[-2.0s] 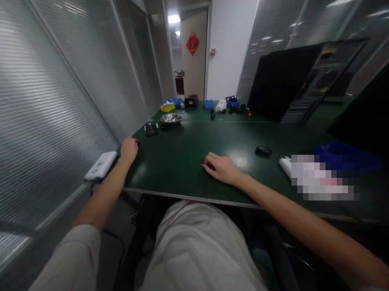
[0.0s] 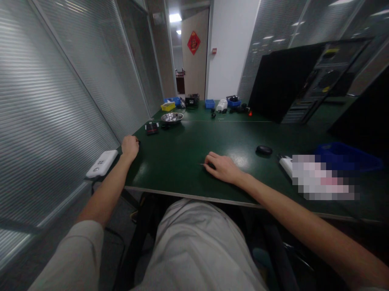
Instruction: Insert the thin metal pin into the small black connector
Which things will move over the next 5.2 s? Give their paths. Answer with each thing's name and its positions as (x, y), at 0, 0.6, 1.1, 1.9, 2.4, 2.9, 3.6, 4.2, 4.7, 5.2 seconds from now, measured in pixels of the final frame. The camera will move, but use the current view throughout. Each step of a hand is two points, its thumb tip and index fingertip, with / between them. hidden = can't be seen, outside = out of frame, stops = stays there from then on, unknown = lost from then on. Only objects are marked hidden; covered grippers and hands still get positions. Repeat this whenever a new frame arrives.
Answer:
small black connector: (139, 142) (197, 164) (198, 165) (198, 165) (198, 164) (195, 161) (192, 158) (142, 142) stops
left hand: (137, 142)/(138, 142) (195, 165)/(196, 164) (196, 166)/(198, 164) (196, 167)/(198, 164) (197, 165)/(199, 164) (195, 160)/(196, 161) (190, 160)/(194, 157) (141, 141)/(142, 140) stops

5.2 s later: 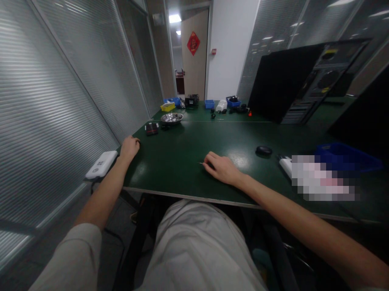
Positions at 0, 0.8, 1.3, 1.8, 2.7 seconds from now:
small black connector: (140, 143) (138, 142) (139, 144) (200, 165) (200, 165)
left hand: (138, 142)/(140, 142) (138, 142)/(138, 143) (139, 143)/(138, 143) (200, 167)/(198, 165) (198, 166)/(201, 164)

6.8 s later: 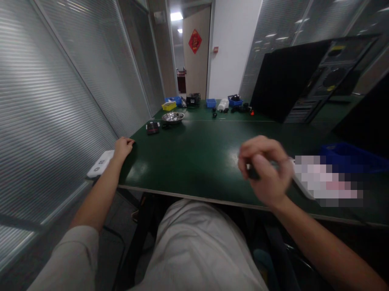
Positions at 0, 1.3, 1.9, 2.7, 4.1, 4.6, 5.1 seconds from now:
thin metal pin with black handle: hidden (213, 156) (209, 164) stops
small black connector: (134, 143) (145, 145) (201, 166) (202, 166) (202, 166) (198, 163) (202, 165)
left hand: (133, 142)/(134, 142) (145, 144)/(145, 145) (200, 168)/(200, 164) (200, 168)/(201, 165) (201, 168)/(203, 166) (199, 161)/(201, 162) (201, 168)/(203, 165)

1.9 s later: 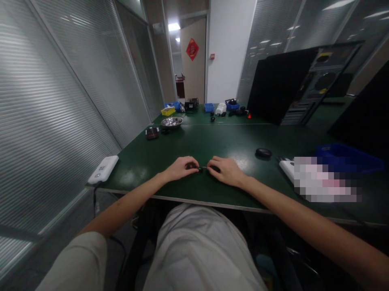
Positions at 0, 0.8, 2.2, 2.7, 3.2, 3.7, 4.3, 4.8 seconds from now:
small black connector: (200, 170) (200, 170) (201, 170) (197, 167) (201, 169) (164, 147) (144, 146) (143, 146)
left hand: (199, 172)/(199, 168) (199, 171)/(200, 169) (200, 172)/(202, 170) (198, 164)/(200, 165) (199, 171)/(202, 168) (163, 150)/(166, 147) (142, 146)/(144, 144) (142, 146)/(145, 145)

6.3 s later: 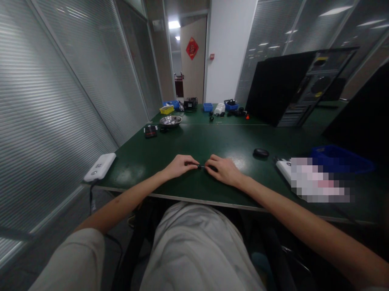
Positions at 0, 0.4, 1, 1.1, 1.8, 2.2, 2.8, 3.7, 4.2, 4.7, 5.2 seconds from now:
small black connector: (199, 167) (199, 167) (200, 168) (200, 167) (199, 167) (197, 164) (198, 166) (199, 166) (155, 144) (138, 144) (137, 144)
left hand: (198, 168)/(200, 166) (197, 168)/(199, 166) (198, 168)/(200, 166) (198, 168)/(200, 166) (198, 168)/(199, 165) (195, 162)/(197, 161) (197, 165)/(198, 163) (198, 168)/(199, 166) (155, 146)/(158, 144) (137, 144)/(139, 142) (136, 144)/(138, 143)

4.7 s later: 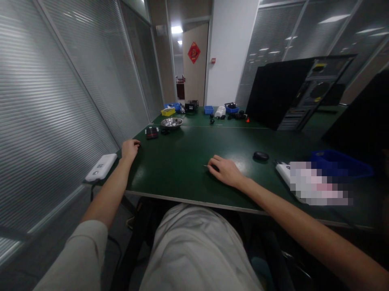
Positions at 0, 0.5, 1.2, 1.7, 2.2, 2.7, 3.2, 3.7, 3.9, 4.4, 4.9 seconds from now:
small black connector: (139, 145) (139, 145) (139, 146) (140, 146) (140, 146) (200, 167) (202, 169) (202, 169) (201, 169) (200, 169) (199, 165)
left hand: (138, 145)/(140, 143) (137, 145)/(139, 144) (137, 145)/(138, 145) (138, 145)/(140, 145) (144, 146)/(142, 145) (197, 165)/(199, 166) (200, 170)/(201, 168) (200, 170)/(201, 168) (200, 171)/(201, 168) (200, 171)/(201, 169) (199, 165)/(199, 164)

